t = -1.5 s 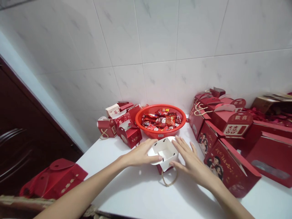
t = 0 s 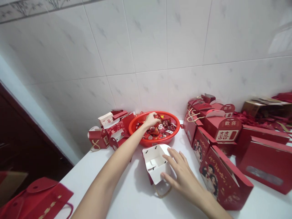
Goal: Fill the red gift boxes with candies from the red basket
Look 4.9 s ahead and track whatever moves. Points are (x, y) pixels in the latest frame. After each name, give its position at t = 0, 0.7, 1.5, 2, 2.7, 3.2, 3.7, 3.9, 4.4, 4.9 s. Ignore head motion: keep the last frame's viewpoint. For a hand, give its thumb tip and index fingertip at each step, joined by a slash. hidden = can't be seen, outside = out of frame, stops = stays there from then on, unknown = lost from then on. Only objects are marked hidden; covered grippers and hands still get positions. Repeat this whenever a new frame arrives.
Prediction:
small red gift box with round flaps and rope handle: (156, 165) (157, 166) (156, 165) (158, 166) (156, 166) (156, 168) (156, 174) (157, 173) (157, 175) (158, 173)
handful of red wrapped candies: (156, 123) (167, 130) (158, 125) (169, 126) (156, 142) (151, 156) (158, 157) (161, 158) (162, 155) (161, 158)
left hand: (161, 121)/(159, 118) (166, 135)/(172, 134) (165, 123)/(163, 125) (170, 130)/(175, 127) (162, 138)/(159, 141) (159, 149)/(156, 153) (168, 140)/(165, 144) (171, 143)/(170, 146) (162, 137)/(157, 148) (147, 164)/(148, 160)
right hand: (164, 173)/(162, 158) (164, 173)/(162, 158) (164, 173)/(161, 158) (165, 173)/(161, 158) (164, 173)/(161, 156) (164, 173)/(161, 157) (165, 164)/(161, 157) (165, 163)/(162, 159) (172, 159)/(168, 158) (168, 159)/(167, 157)

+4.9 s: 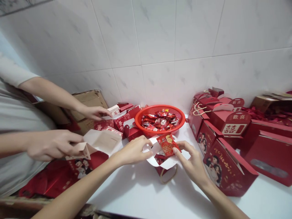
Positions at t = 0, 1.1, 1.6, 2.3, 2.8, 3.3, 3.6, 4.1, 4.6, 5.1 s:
small red gift box with round flaps and rope handle: (164, 159) (166, 160) (169, 164) (169, 167) (169, 169) (167, 168) (168, 170) (231, 214) outside (262, 164)
handful of red wrapped candies: (167, 147) (164, 160) (164, 160) hidden hidden hidden hidden hidden hidden hidden
left hand: (154, 151)/(154, 149) (156, 157)/(158, 137) (159, 162)/(162, 137) (162, 167)/(168, 160) (169, 165)/(168, 146) (170, 164)/(167, 150) (170, 167)/(166, 152) (168, 159)/(172, 159) (173, 172)/(172, 174) (172, 179)/(172, 178)
right hand: (174, 148)/(173, 146) (176, 161)/(172, 141) (173, 155)/(173, 137) (175, 154)/(172, 144) (174, 156)/(168, 150) (173, 164)/(174, 147) (168, 180)/(171, 151) outside/(244, 191) outside (254, 159)/(248, 146)

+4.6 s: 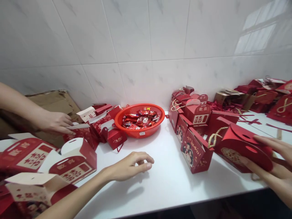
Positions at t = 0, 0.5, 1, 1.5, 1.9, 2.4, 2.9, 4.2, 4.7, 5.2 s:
small red gift box with round flaps and rope handle: (244, 150) (217, 143) (212, 139) stops
red gift box with double-happiness label: (75, 163) (75, 163) (75, 163) (75, 166) (99, 160) (143, 153) (143, 154) (148, 149) stops
left hand: (153, 165)/(153, 167) (153, 171)/(153, 171) (149, 168)/(151, 164) (91, 137)/(84, 140) (101, 151)/(95, 159) (159, 166)/(155, 167) (140, 177)/(142, 141) (151, 124)/(146, 122) (144, 122)/(149, 122) (146, 128)/(146, 123)
right hand: (252, 155)/(256, 134) (214, 141)/(210, 132) (215, 135)/(221, 120) (206, 160)/(208, 145) (168, 156)/(160, 152) (151, 145)/(147, 143) (153, 155)/(149, 134) (161, 142)/(157, 142) stops

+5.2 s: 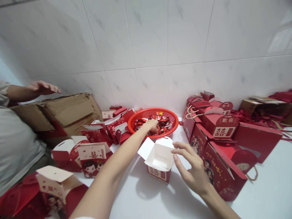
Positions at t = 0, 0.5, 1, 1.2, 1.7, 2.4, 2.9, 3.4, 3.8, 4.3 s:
red gift box with double-happiness label: (159, 162) (159, 162) (159, 162) (159, 162) (159, 162) (161, 167) (161, 165) (165, 169) (165, 171) (163, 173)
handful of red wrapped candies: (156, 130) (155, 126) (160, 128) (156, 126) (155, 147) (162, 158) (161, 164) (161, 164) hidden hidden
left hand: (157, 134)/(158, 129) (160, 125)/(159, 122) (160, 134)/(164, 130) (161, 126)/(162, 123) (163, 149)/(165, 144) (171, 143)/(171, 143) (149, 160)/(152, 149) (162, 177)/(164, 152) (167, 178)/(168, 160) (163, 169)/(159, 151)
right hand: (176, 155)/(171, 154) (177, 156)/(171, 154) (175, 155)/(171, 153) (174, 155)/(171, 152) (173, 154)/(171, 151) (174, 154)/(172, 151) (175, 154)/(172, 148) (166, 158)/(173, 137) (168, 156)/(167, 146) (169, 153)/(167, 157)

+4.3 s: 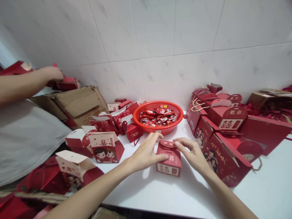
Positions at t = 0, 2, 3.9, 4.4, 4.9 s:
red gift box with double-happiness label: (169, 159) outside hidden (266, 148) (266, 148)
red and cream gift box with cartoon couple: (105, 148) (105, 148) (107, 149) (164, 150) (168, 163)
left hand: (169, 156)/(165, 141) (165, 137)/(166, 145) (113, 133)/(104, 138) (164, 130)/(162, 133) (166, 133)/(167, 131)
right hand: (174, 142)/(172, 146) outside (229, 159)/(235, 148) (172, 140)/(171, 125) (171, 144)/(169, 134)

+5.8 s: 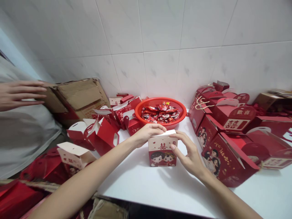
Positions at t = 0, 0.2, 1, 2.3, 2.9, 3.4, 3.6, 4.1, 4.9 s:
red and cream gift box with cartoon couple: (162, 150) (162, 150) (166, 147) (169, 149) stops
left hand: (166, 134)/(165, 133) (166, 133)/(166, 133) (159, 135)/(168, 132) (167, 113)/(170, 113) (168, 119)/(172, 113) (164, 117)/(165, 116) (164, 111)/(164, 112) (167, 114)/(168, 113) (172, 123)/(175, 122)
right hand: (173, 144)/(170, 137) (173, 144)/(170, 137) (180, 137)/(176, 139) (180, 140)/(174, 134) stops

